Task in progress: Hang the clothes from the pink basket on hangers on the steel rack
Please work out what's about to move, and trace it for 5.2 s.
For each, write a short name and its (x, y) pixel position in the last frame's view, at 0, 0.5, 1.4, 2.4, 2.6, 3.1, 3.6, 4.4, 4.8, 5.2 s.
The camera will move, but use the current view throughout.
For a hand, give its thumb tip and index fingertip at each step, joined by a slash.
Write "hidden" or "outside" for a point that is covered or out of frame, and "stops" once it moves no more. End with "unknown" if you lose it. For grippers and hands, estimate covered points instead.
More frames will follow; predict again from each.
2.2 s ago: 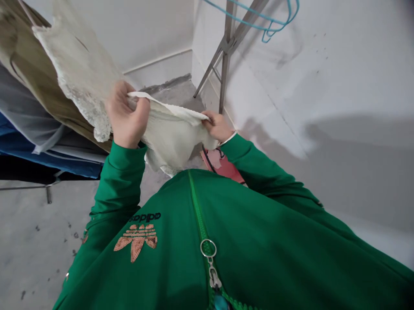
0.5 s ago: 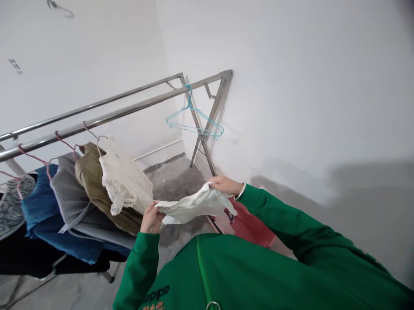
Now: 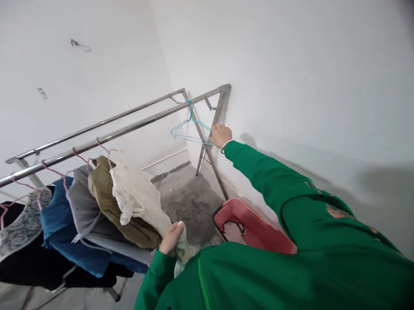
cream short-sleeved top: (184, 251) (183, 243) (171, 217) (185, 218) (174, 223) (176, 226) (179, 218) (204, 212) (204, 208) (193, 209)
turquoise wire hanger: (192, 129) (196, 127) (228, 201) (198, 189) (198, 189) (179, 195) (178, 193) (196, 187) (195, 185) (189, 186)
left hand: (188, 223)/(182, 231) (177, 217)/(177, 222) (166, 187)/(170, 192) (181, 192)/(178, 195) (180, 191)/(176, 195) (162, 200)/(161, 201) (162, 195)/(159, 196) (167, 204)/(166, 203) (170, 196)/(170, 198) (164, 197)/(164, 198)
right hand: (210, 138)/(214, 131) (213, 127)/(214, 128) (232, 197)/(230, 203) (208, 198)/(205, 194) (196, 223)/(190, 223) (212, 212)/(211, 212) (215, 199)/(210, 191) (222, 182)/(220, 184) (223, 182)/(221, 182) (229, 188)/(225, 186)

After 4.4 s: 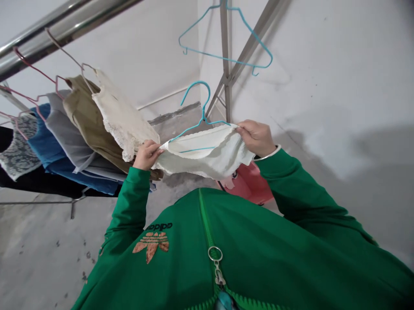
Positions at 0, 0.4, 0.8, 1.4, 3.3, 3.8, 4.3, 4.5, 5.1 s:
cream short-sleeved top: (204, 157) (208, 153) (200, 151) (218, 163) (147, 117) stops
white top with blue trim: (227, 175) (227, 175) (227, 175) (227, 175) (227, 175) (227, 175) (235, 173) (245, 167) (207, 155)
turquoise wire hanger: (201, 132) (200, 129) (192, 131) (217, 128) hidden hidden hidden hidden (121, 66)
left hand: (164, 148)/(164, 146) (168, 140)/(168, 141) (161, 140)/(161, 142) (168, 153)/(166, 144) (191, 201)/(192, 202) (203, 221)/(204, 224) (204, 211)/(206, 213) (212, 196)/(213, 197) (168, 154)/(166, 147)
right hand: (236, 129)/(232, 131) (238, 129)/(233, 129) (241, 136)/(236, 134) (251, 136)/(249, 142) (239, 206)/(240, 209) (225, 178)/(227, 179) (237, 168)/(236, 169) (253, 165)/(246, 160) (258, 139)/(243, 133)

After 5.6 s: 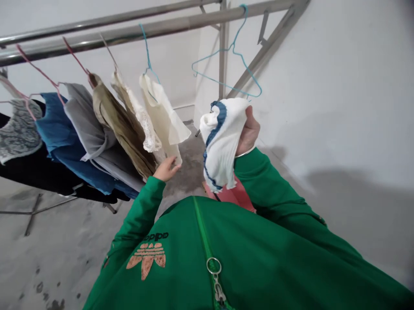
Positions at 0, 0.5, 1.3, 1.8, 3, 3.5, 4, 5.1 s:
white top with blue trim: (221, 142) (215, 162) (186, 190) (192, 179) (193, 175) (187, 174) (203, 178) (192, 174)
turquoise wire hanger: (228, 69) (228, 69) (222, 60) hidden (239, 152) (228, 164) (219, 159) (196, 158)
left hand: (182, 166)/(178, 157) (190, 164)/(186, 160) (192, 175)/(190, 182) (195, 162)/(195, 167) (194, 153)/(190, 160) (196, 163)/(193, 168) (196, 164)/(194, 165) (175, 163)/(171, 163)
right hand: (245, 106)/(225, 106) (263, 125)/(247, 135) (238, 77)/(237, 80) unknown

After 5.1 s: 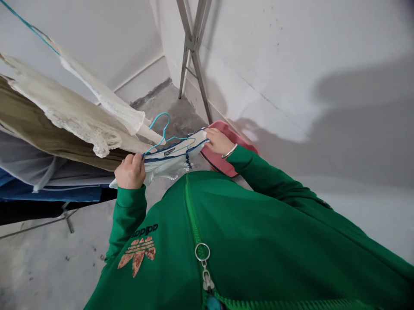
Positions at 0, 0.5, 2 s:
white top with blue trim: (171, 159) (160, 156) (198, 163)
turquoise wire hanger: (167, 143) (159, 139) (176, 141)
left hand: (142, 158)/(140, 158) (134, 155)/(132, 155) (150, 156)/(149, 152)
right hand: (204, 144)/(203, 141) (204, 132)/(198, 122) (217, 145)/(222, 151)

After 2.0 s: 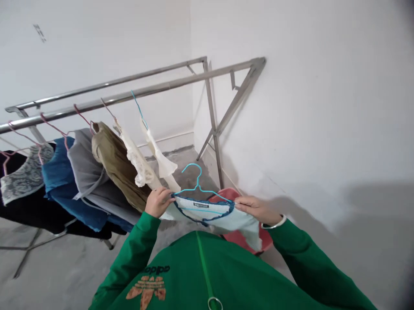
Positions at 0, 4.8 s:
white top with blue trim: (213, 217) (176, 136)
turquoise wire hanger: (199, 191) (169, 108)
left hand: (173, 196)/(172, 193) (165, 163)/(166, 146)

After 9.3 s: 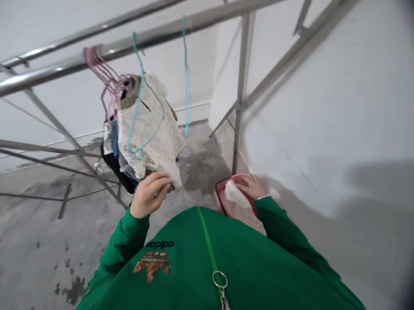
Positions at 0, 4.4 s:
cream lace top: (154, 133) (238, 202)
olive green garment: (129, 90) (165, 147)
left hand: (167, 184)/(171, 182) (151, 92)/(143, 71)
right hand: (235, 183)/(234, 180) (243, 195)/(238, 193)

